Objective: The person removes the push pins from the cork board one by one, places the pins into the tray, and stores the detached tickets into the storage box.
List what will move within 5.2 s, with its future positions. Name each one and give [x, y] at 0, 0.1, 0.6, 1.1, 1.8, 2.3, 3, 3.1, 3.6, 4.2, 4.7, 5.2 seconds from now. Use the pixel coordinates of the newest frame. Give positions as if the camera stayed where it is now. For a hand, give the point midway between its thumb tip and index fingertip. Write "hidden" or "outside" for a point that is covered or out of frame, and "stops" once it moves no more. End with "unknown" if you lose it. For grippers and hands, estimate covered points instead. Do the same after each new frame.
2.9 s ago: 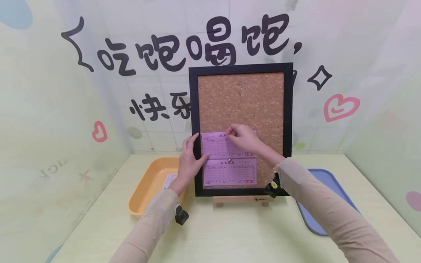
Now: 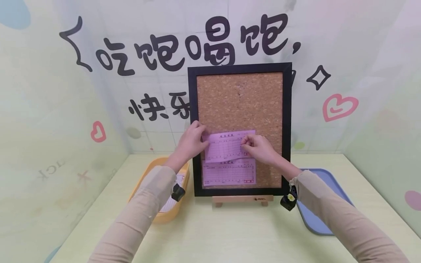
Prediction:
pink paper ticket: [230, 145] [230, 146] [228, 145] [228, 145] [228, 144] [228, 145] [228, 146] [229, 146] [216, 145] [179, 154] [160, 172] [160, 184]
small metal push pin: [242, 144] [242, 144] [242, 144] [242, 144] [242, 144] [242, 145] [242, 144] [241, 144] [248, 149] [280, 158] [300, 170] [308, 191]
left hand: [202, 138] [202, 138] [201, 135] [203, 137] [203, 137] [201, 136] [200, 136] [199, 137] [186, 137] [146, 155] [129, 176] [135, 189]
right hand: [236, 146] [236, 146] [236, 146] [236, 146] [236, 146] [236, 146] [236, 146] [236, 146] [243, 151] [275, 160] [293, 171] [301, 190]

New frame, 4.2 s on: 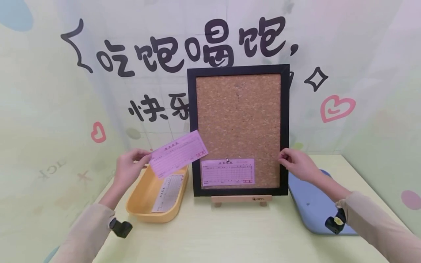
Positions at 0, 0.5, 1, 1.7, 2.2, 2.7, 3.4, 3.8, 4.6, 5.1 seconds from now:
pink paper ticket: [178, 154] [159, 172] [160, 184] [168, 191] stops
small metal push pin: [278, 158] [298, 170] [306, 190] [311, 199] [311, 206] stops
left hand: [146, 155] [129, 176] [135, 189] [150, 198] [152, 197] [159, 189] [190, 172] [194, 170] [197, 169] [197, 170]
right hand: [273, 160] [291, 171] [299, 190] [305, 200] [305, 207] [302, 192] [265, 172] [249, 168] [229, 163] [226, 162]

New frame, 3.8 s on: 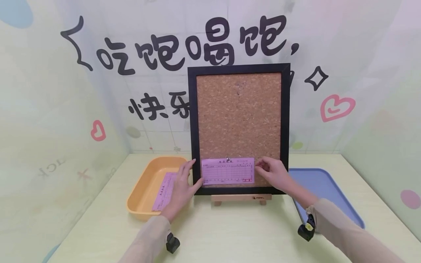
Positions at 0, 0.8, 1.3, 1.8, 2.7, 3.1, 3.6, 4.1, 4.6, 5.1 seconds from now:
right hand: [249, 167] [229, 161] [226, 161] stops

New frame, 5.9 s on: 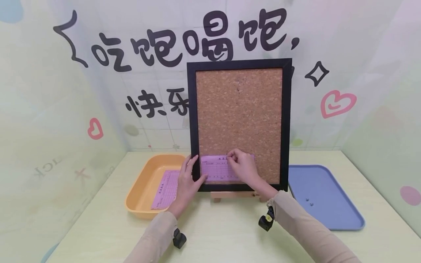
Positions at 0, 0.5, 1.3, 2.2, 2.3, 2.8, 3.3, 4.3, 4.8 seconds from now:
pink paper ticket: [228, 168] [228, 168] [227, 168] [227, 168] [227, 168] [227, 168] [227, 169] [226, 168] [197, 165]
small metal push pin: [228, 156] [233, 159] [243, 164] [243, 164] [243, 164] [243, 165] [243, 165] [245, 166] [266, 167]
left hand: [197, 165] [197, 165] [193, 161] [201, 157] [201, 158] [203, 159] [203, 162] [198, 162] [167, 165]
right hand: [222, 158] [227, 162] [238, 166] [238, 167] [238, 167] [237, 167] [238, 167] [240, 167] [260, 169]

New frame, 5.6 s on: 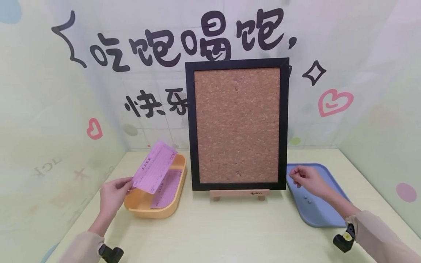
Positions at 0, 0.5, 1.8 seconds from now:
pink paper ticket: [155, 167] [159, 178] [167, 186]
small metal push pin: [290, 175] [299, 179] [310, 195]
left hand: [129, 180] [134, 188] [148, 197]
right hand: [284, 176] [294, 180] [304, 196]

